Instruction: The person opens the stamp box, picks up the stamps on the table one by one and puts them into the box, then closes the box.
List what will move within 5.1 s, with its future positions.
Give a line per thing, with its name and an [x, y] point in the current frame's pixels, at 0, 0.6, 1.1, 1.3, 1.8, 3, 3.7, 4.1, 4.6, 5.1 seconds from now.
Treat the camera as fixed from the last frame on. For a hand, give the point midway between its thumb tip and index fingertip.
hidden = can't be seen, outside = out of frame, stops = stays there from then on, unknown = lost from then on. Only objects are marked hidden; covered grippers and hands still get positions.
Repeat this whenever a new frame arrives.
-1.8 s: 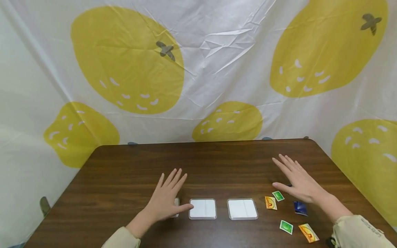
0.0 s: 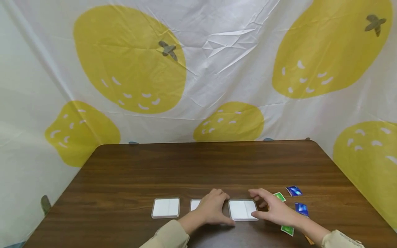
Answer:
clear plastic box lid: [244, 209] [244, 210] [244, 210] [244, 210] [244, 209] [243, 210] [244, 208] [246, 199] [245, 188] [242, 184]
right hand: [249, 198] [248, 205] [250, 207] [250, 208] [250, 207] [249, 207] [250, 205] [251, 196] [250, 185] [247, 182]

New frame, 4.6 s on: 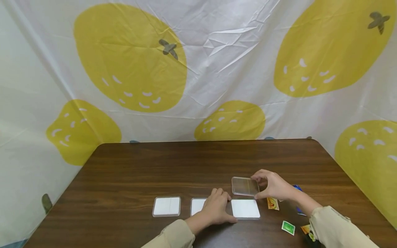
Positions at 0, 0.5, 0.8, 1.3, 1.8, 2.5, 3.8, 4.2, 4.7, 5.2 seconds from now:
clear plastic box lid: [197, 205] [197, 205] [197, 205] [197, 205] [197, 205] [197, 205] [205, 207] [205, 207] [207, 206] [209, 196]
left hand: [234, 206] [234, 206] [234, 206] [233, 202] [208, 198] [195, 204] stops
right hand: [251, 185] [248, 181] [248, 180] [248, 178] [237, 187] [217, 196] [214, 205] [215, 205] [216, 203] [218, 194]

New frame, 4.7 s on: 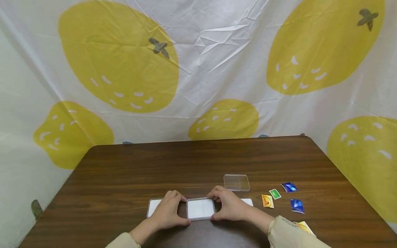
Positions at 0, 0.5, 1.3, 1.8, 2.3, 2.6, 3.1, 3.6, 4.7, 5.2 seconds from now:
clear plastic box lid: [201, 207] [202, 197] [200, 187] stops
clear plastic box lid: [153, 206] [153, 206] [153, 206] [153, 206] [153, 206] [153, 206] [153, 206] [153, 206] [158, 212] [158, 212]
left hand: [192, 206] [192, 206] [193, 206] [192, 206] [193, 206] [192, 206] [182, 200] [155, 202] [156, 207] [157, 206]
right hand: [211, 202] [213, 193] [210, 182] [208, 181] [209, 181] [209, 180] [205, 183] [194, 190] [175, 202] [175, 203]

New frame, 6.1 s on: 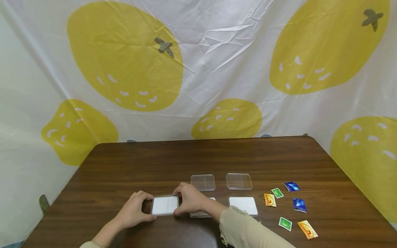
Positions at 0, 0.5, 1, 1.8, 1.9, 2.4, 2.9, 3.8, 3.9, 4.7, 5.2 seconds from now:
clear plastic box lid: [165, 205] [166, 195] [169, 184] stops
right hand: [178, 200] [179, 191] [181, 182] [180, 181] [180, 181] [181, 181] [181, 180] [225, 181] [233, 182] [266, 193] [267, 196]

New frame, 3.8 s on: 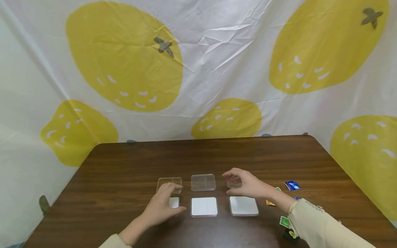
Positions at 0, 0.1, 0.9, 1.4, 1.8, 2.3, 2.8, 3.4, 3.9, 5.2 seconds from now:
orange and yellow stamp: [270, 203] [270, 203] [270, 203] [271, 199] [272, 204] [271, 205] [261, 202] [240, 203] stops
left hand: [187, 194] [194, 193] [230, 200] [231, 202] stops
right hand: [225, 181] [234, 181] [266, 192] [268, 195] [269, 195] [271, 194] [262, 192] [242, 193] [239, 193] [251, 190]

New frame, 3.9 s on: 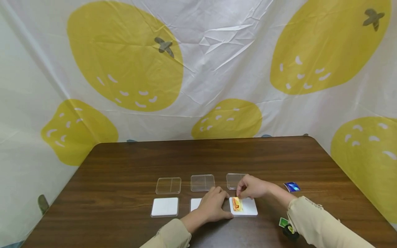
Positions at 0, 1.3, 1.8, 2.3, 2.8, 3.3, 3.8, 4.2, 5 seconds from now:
orange and yellow stamp: [307, 229] [307, 229] [307, 229] [307, 229] [307, 229] [306, 230] [307, 230] [306, 228] [273, 209]
right hand: [239, 193] [251, 191] [279, 203] [293, 211] [300, 218] [300, 222] [302, 218] [301, 214] [273, 197]

